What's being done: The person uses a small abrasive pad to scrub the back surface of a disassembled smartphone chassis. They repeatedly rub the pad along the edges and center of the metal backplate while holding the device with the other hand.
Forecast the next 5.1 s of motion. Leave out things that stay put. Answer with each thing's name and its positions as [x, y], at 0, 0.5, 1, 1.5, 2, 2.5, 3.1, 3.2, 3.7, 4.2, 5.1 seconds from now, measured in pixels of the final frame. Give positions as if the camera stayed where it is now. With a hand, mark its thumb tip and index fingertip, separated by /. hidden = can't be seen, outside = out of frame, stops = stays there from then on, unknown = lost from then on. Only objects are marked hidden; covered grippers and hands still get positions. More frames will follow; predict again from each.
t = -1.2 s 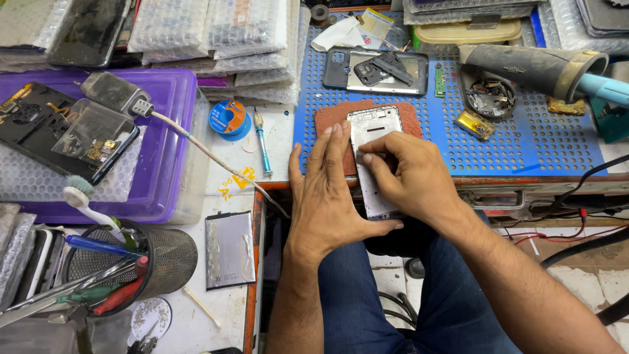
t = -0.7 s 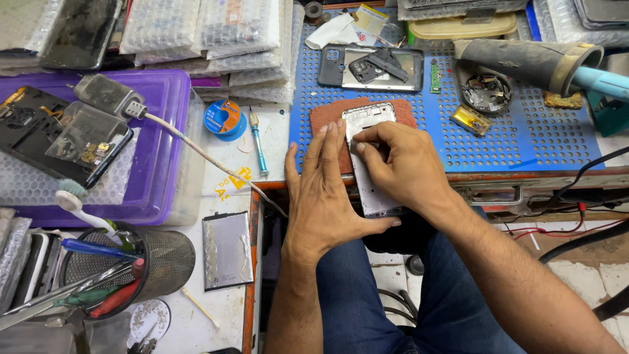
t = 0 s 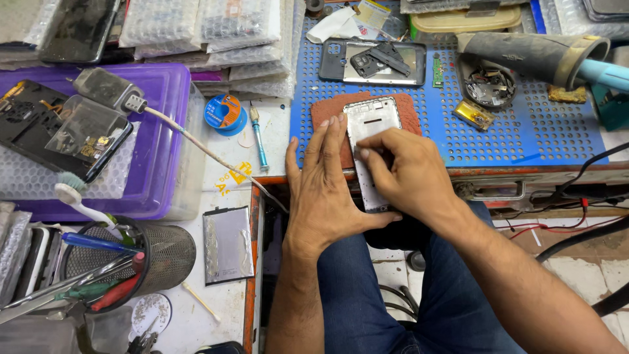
small dark abrasive pad: [371, 149] [370, 145] [373, 178] [371, 164] [370, 156] [374, 176] [375, 170] [377, 189] [374, 168] [374, 172] [376, 121]
left hand: [396, 221]/[332, 120] [396, 220]/[333, 120] [391, 210]/[331, 119] [391, 215]/[332, 121] [396, 215]/[335, 119] [393, 210]/[333, 116] [392, 210]/[336, 118] [390, 208]/[334, 117] [390, 213]/[336, 120] [394, 212]/[338, 117] [346, 170]/[350, 156]
right hand: [365, 155]/[365, 147] [361, 152]/[361, 142] [365, 174]/[364, 164] [364, 166]/[364, 158] [369, 164]/[368, 156] [369, 177]/[368, 168] [372, 179]/[371, 171] [373, 184]/[370, 175] [369, 178]/[369, 169] [371, 176]/[368, 166] [377, 123]/[376, 113]

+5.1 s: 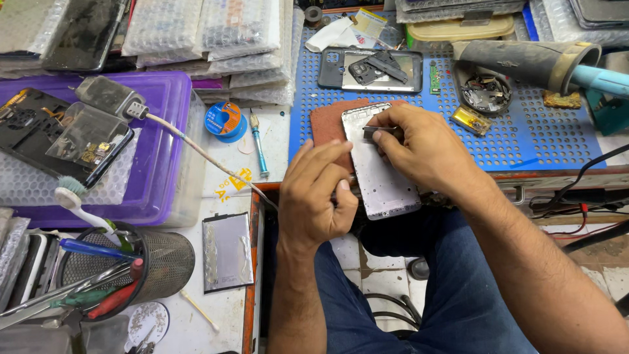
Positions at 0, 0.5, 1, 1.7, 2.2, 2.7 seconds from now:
small dark abrasive pad: [374, 132] [370, 132] [362, 131] [348, 116] [348, 115] [355, 142]
left hand: [346, 180]/[349, 167] [341, 148]/[350, 140] [385, 218]/[328, 140] [404, 233]/[323, 129] stops
right hand: [376, 134]/[375, 124] [372, 135]/[371, 124] [365, 135]/[366, 123] [354, 118]/[351, 109] [353, 116]/[350, 109] [360, 146]/[355, 137]

